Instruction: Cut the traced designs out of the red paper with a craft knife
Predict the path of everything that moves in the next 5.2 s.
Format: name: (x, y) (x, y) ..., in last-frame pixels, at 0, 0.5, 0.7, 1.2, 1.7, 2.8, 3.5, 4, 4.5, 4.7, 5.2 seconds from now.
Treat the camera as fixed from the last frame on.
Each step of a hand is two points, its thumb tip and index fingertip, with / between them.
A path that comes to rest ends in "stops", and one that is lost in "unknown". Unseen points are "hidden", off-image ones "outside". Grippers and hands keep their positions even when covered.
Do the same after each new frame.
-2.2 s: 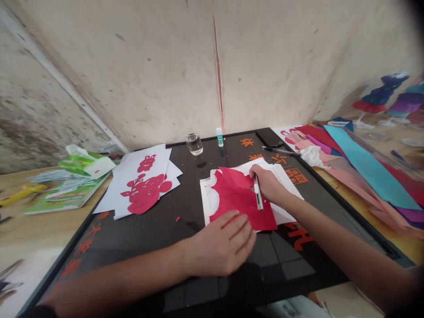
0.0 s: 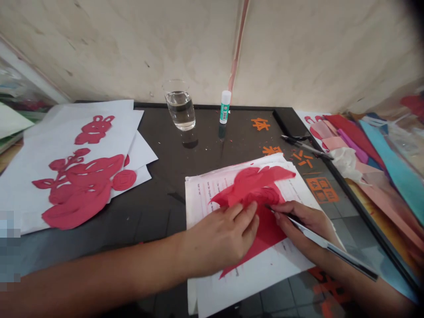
red paper sheet with traced design: (255, 205) (244, 206) (245, 206) (244, 207) (238, 209) (239, 212) (239, 223) hidden hidden hidden (239, 227)
silver craft knife: (317, 238) (313, 251) (313, 252) (319, 258) (322, 243) (326, 282) (322, 285) (326, 294) (329, 303) (333, 305) (340, 306)
stack of white printed sheets: (255, 234) (255, 234) (255, 234) (255, 234) (257, 250) stops
left hand: (244, 232)/(258, 218) (254, 241)/(258, 198) (253, 240)/(258, 197) (253, 238)/(257, 197) (262, 251)/(248, 209) (258, 250)/(260, 211) (257, 257)/(264, 223) unknown
right hand: (277, 216)/(270, 211) (277, 218)/(268, 212) (278, 220)/(269, 215) (282, 225)/(273, 227) (282, 223)/(274, 225) (282, 240)/(276, 242) (281, 243)/(277, 246) (283, 249)/(280, 253) (285, 257)/(286, 265) (285, 260)/(288, 267) (291, 261)/(291, 272)

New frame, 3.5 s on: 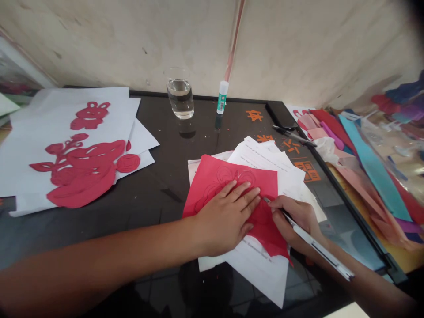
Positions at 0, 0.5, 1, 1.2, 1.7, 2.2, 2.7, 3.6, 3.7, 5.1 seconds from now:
red paper sheet with traced design: (238, 200) hidden hidden hidden (239, 203) (239, 202) (239, 202) (248, 201) (247, 202) (248, 213)
silver craft knife: (307, 237) (309, 242) (311, 248) (314, 249) (319, 250) (326, 255) (328, 259) (317, 253) (318, 252) hidden
right hand: (275, 211)/(271, 214) (277, 216)/(274, 219) (278, 222)/(279, 227) (278, 224)/(280, 228) (283, 225)/(283, 232) (286, 232)/(290, 238) (287, 235)/(292, 241) (281, 233)/(291, 241) (279, 232)/(291, 239) unknown

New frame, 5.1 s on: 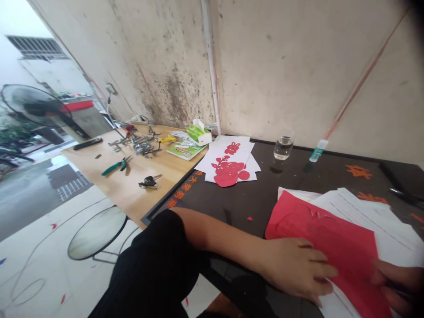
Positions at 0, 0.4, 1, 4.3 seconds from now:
red paper sheet with traced design: (331, 249) (326, 249) (317, 250) (329, 268)

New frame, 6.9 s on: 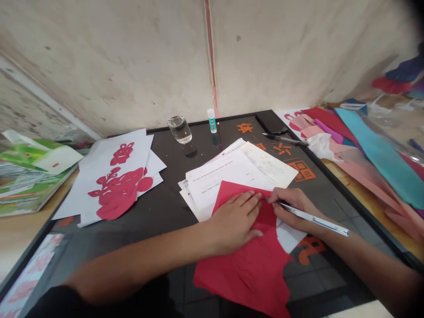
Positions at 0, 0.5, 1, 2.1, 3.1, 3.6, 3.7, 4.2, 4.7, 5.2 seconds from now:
red paper sheet with traced design: (246, 243) (243, 244) (239, 246) (243, 246) (246, 247) (248, 248) (248, 248) (253, 256) (253, 253) (253, 252)
silver craft knife: (309, 217) hidden hidden (308, 225) (308, 232) (306, 242) (306, 242) (315, 230) (306, 247) (313, 254)

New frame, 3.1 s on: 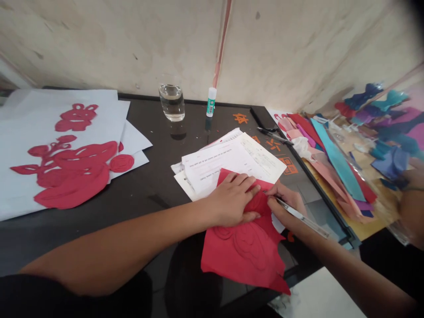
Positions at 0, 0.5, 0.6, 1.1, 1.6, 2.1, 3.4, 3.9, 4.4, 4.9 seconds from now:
red paper sheet with traced design: (245, 231) (246, 233) (246, 233) (251, 239) (251, 236) (251, 235) (265, 245) stops
silver craft knife: (299, 216) (298, 224) (299, 224) (308, 214) (299, 228) (304, 233) (303, 242) (308, 248) (307, 255) (312, 270)
left hand: (260, 217)/(259, 187) (261, 217)/(258, 189) (260, 217)/(258, 188) (266, 226)/(254, 194) (261, 221)/(260, 191) stops
right hand: (270, 199)/(268, 199) (270, 204)/(268, 204) (270, 204)/(268, 204) (271, 202)/(270, 203) (269, 207)/(267, 207) (270, 210)/(268, 211) (271, 217)/(269, 218) (273, 223)/(273, 225) (273, 225)/(272, 228) (273, 237)/(272, 237)

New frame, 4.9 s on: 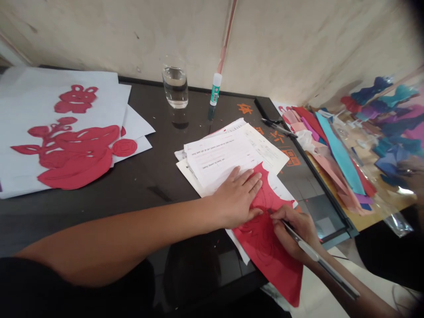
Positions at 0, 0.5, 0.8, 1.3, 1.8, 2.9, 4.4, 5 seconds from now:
red paper sheet with traced design: (266, 233) (267, 232) (270, 229) (255, 212) (252, 188) (255, 184) (267, 185) (266, 175)
silver craft knife: (313, 254) (315, 255) (324, 204) (282, 168) (287, 169) (283, 175) (312, 163) (315, 164)
stack of white printed sheets: (233, 171) (233, 171) (233, 171) (238, 168) (253, 184) (264, 191) stops
left hand: (263, 212)/(263, 181) (263, 212)/(262, 181) (259, 208)/(261, 164) (236, 187)/(238, 169) (246, 149)/(243, 121) (252, 218)/(245, 195) (254, 161)/(252, 162) (244, 153)/(250, 156)
right hand: (275, 225)/(274, 224) (276, 227)/(275, 229) (289, 183)/(287, 181) (266, 158)/(264, 151) (271, 156)/(267, 153) (276, 157)/(269, 156) (285, 152)/(288, 148) (285, 160)/(287, 153)

